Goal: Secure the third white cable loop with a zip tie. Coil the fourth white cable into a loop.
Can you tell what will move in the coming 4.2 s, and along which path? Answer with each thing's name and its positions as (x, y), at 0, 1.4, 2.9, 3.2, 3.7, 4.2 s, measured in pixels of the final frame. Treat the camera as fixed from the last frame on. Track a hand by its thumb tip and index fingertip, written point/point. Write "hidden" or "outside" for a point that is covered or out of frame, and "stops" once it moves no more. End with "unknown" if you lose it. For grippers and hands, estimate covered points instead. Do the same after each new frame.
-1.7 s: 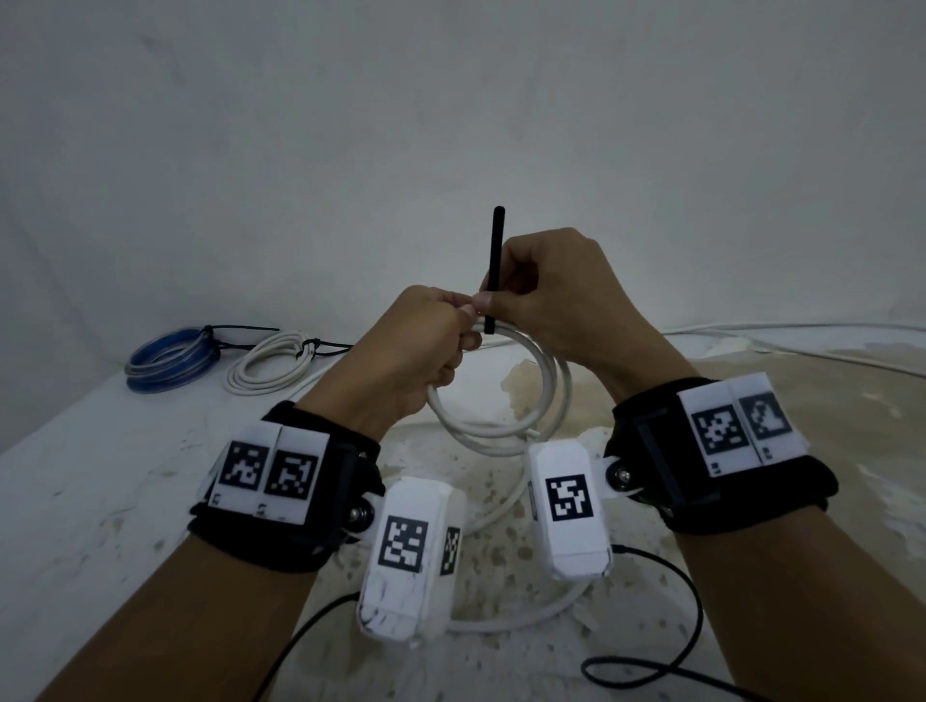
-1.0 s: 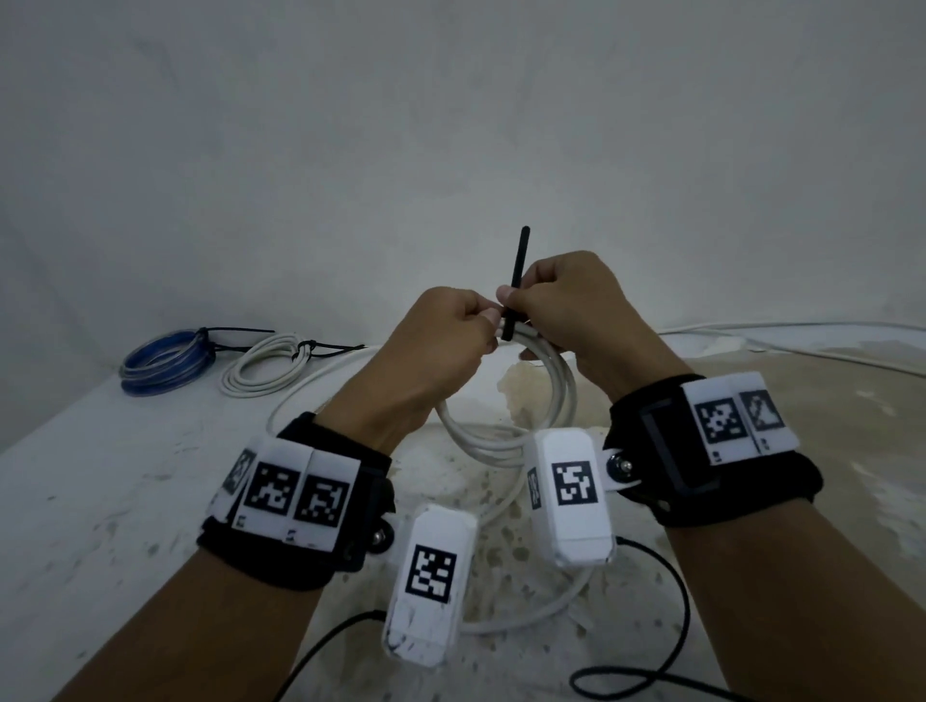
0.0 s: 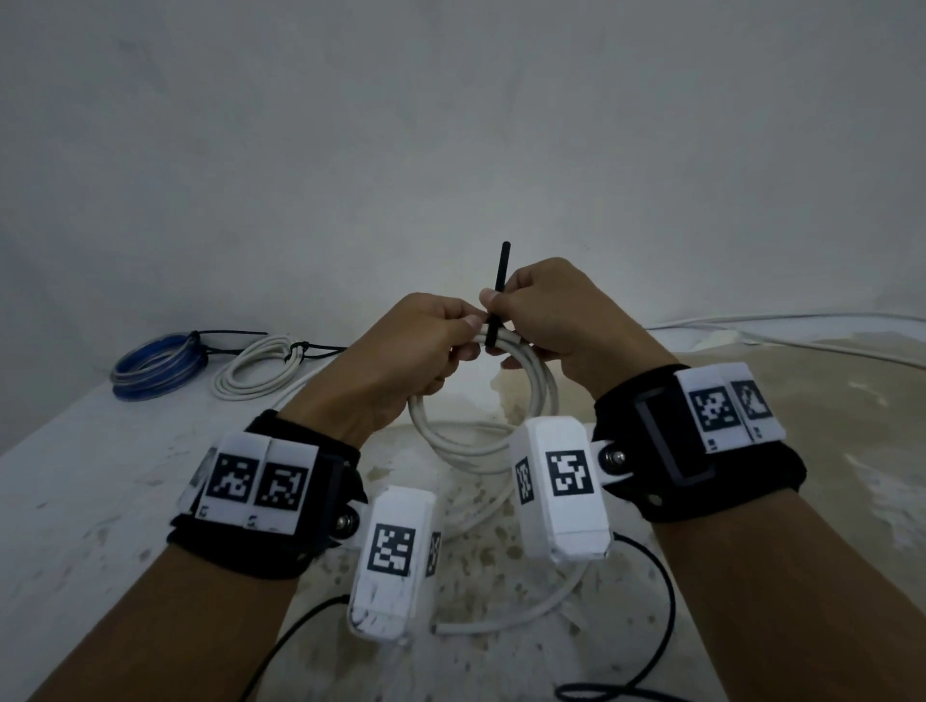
white cable coil: (483, 397) (333, 259) (239, 360) stops
black zip tie: (499, 292) (479, 175) hidden (322, 346) stops
left hand: (475, 317)/(497, 342) (272, 198)/(293, 216) (183, 380)/(192, 389) (198, 380)/(208, 386) (320, 432)/(320, 416) (312, 476)/(287, 442)
right hand: (482, 292)/(495, 315) (418, 156)/(431, 179) (271, 339)/(288, 339) (305, 316)/(311, 333) (481, 410)/(501, 421) (644, 356)/(648, 377)

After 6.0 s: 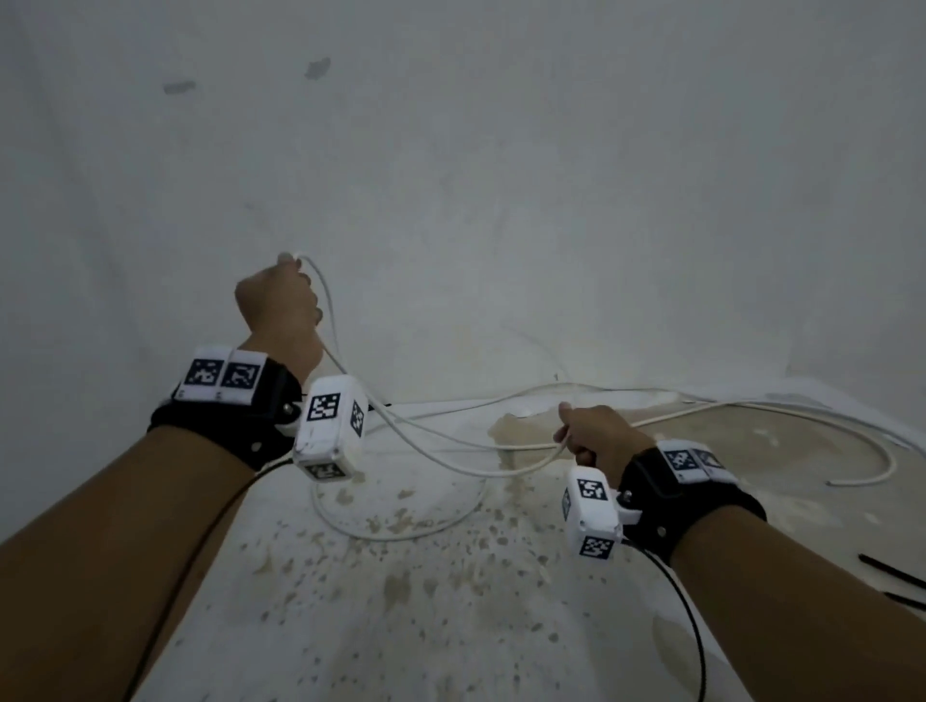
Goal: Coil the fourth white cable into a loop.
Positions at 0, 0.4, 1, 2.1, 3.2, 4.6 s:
long white cable: (434, 457) (474, 403) (448, 470) (492, 503) (444, 533) (447, 471)
left hand: (289, 255)/(304, 262) (292, 270)/(293, 276) (364, 338)/(381, 375) (403, 430)/(374, 417) (334, 407)/(337, 420) (441, 355)/(446, 360)
right hand: (565, 406)/(558, 441) (596, 444)/(629, 455) (599, 437)/(605, 424) (608, 326)/(603, 327) (541, 390)/(516, 395) (459, 357)/(447, 361)

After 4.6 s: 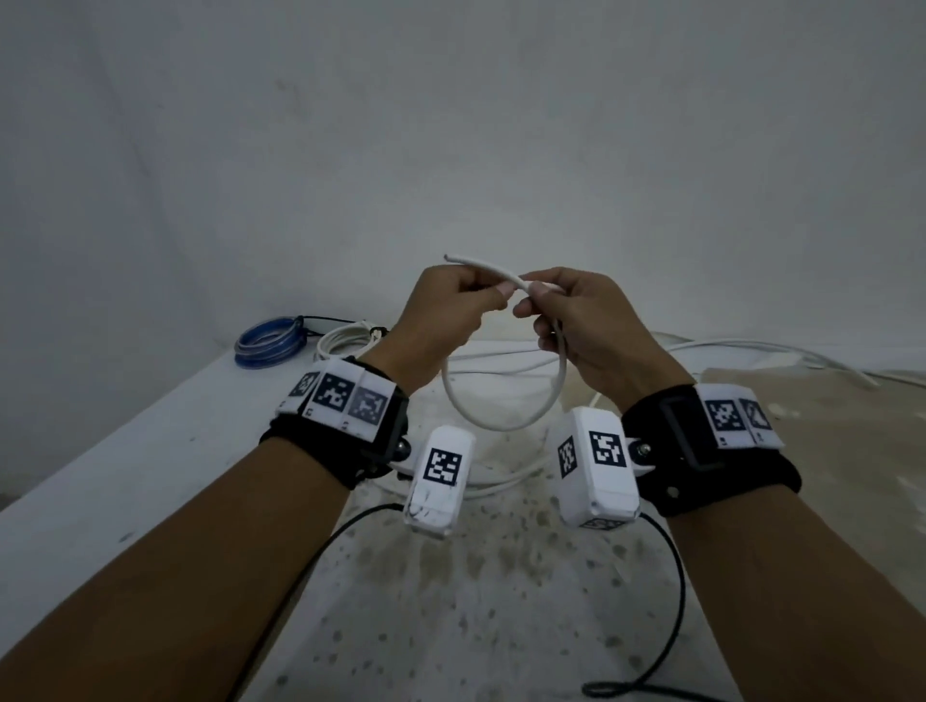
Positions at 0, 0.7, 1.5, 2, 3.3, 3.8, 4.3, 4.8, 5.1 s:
long white cable: (502, 426) (532, 421) (529, 398) (520, 377) (540, 295) (651, 271) (621, 271) (590, 260) (562, 270)
left hand: (509, 279)/(513, 288) (521, 269)/(532, 285) (513, 270)/(521, 300) (508, 246)/(523, 274) (528, 333)/(538, 404) (575, 330)/(590, 317) (564, 208)/(563, 228) (525, 188)/(547, 200) (513, 197)/(540, 212)
right hand: (531, 285)/(515, 289) (559, 279)/(558, 291) (601, 256)/(602, 276) (551, 249)/(537, 298) (593, 164)/(587, 202) (771, 164)/(734, 201) (712, 184)/(690, 226) (671, 206)/(660, 245) (622, 230)/(633, 257)

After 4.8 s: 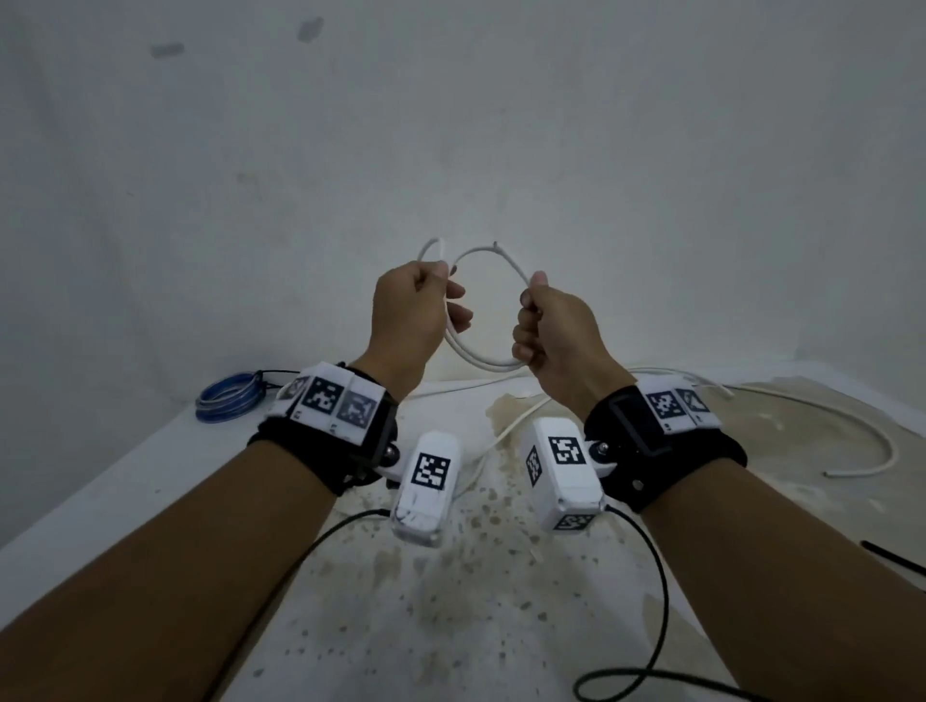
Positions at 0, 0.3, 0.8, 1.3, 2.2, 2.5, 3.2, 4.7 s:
long white cable: (488, 316) (468, 324) (443, 338) (438, 348) (421, 342) (455, 297) (528, 286) (508, 299)
left hand: (436, 268)/(454, 275) (428, 274)/(450, 283) (432, 269)/(457, 279) (448, 265)/(451, 285) (407, 243)/(393, 292) (410, 266)/(395, 272) (462, 369)/(480, 354) (439, 331)/(452, 330)
right hand: (539, 276)/(531, 304) (508, 294)/(513, 313) (491, 294)/(494, 326) (486, 273)/(481, 287) (447, 279)/(426, 319) (500, 239)/(493, 277) (596, 235)/(567, 271) (581, 253)/(559, 287)

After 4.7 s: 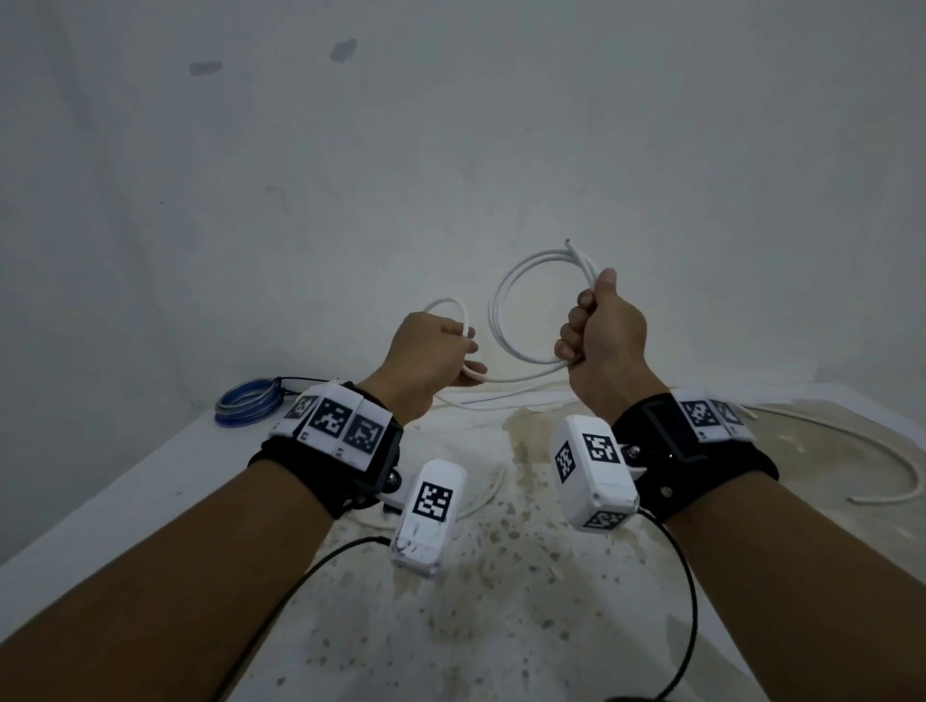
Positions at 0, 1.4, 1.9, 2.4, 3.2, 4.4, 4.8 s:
long white cable: (535, 316) (472, 343) (466, 346) (461, 346) (464, 367) (431, 351) (465, 320)
left hand: (465, 344)/(478, 344) (427, 306)/(443, 316) (446, 293)/(454, 317) (441, 283)/(465, 289) (465, 296)/(488, 308) (412, 263)/(428, 292) (421, 295)/(415, 321)
right hand: (608, 271)/(587, 305) (520, 309)/(510, 340) (512, 304)/(507, 340) (504, 298)/(511, 339) (505, 320)/(500, 355) (455, 305)/(428, 332) (514, 270)/(501, 309)

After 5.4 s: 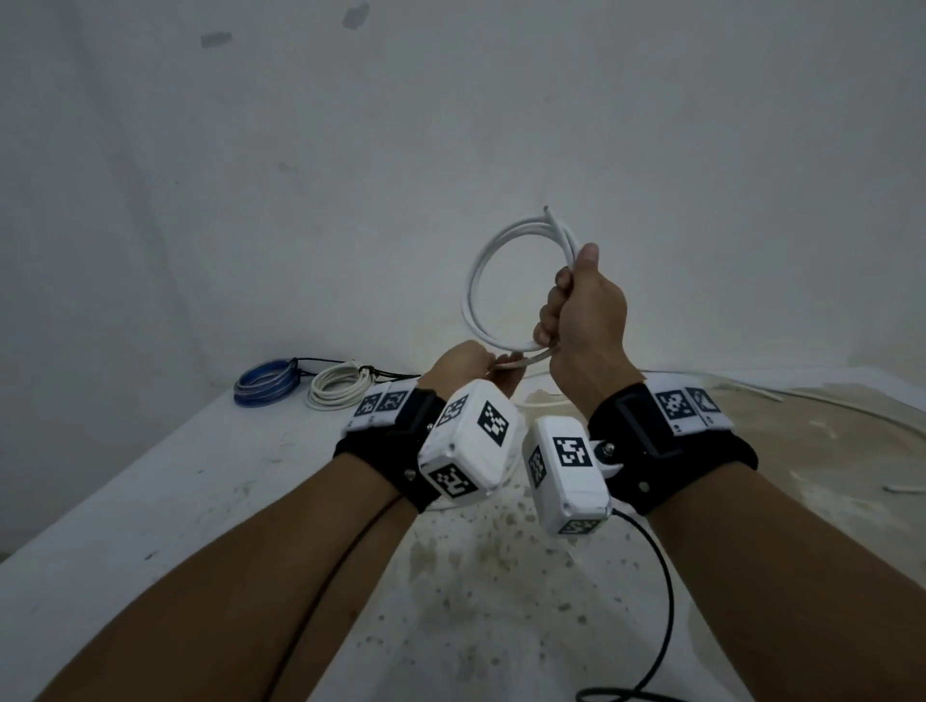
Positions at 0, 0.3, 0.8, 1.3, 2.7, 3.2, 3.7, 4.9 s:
long white cable: (518, 290) (598, 280) (554, 286) (500, 308) (467, 287) (538, 251) (502, 285) (489, 323)
left hand: (498, 365)/(505, 349) (500, 340)/(509, 333) (488, 265)/(511, 262) (458, 247)/(479, 263) (412, 203)/(427, 247) (544, 358)/(539, 416) (439, 299)/(457, 302) (445, 295)/(464, 301)
right hand: (592, 247)/(564, 286) (676, 226)/(641, 271) (636, 244)/(612, 283) (563, 256)/(547, 300) (505, 224)/(494, 271) (609, 222)/(575, 249) (580, 262)/(544, 294) (523, 283)/(513, 311)

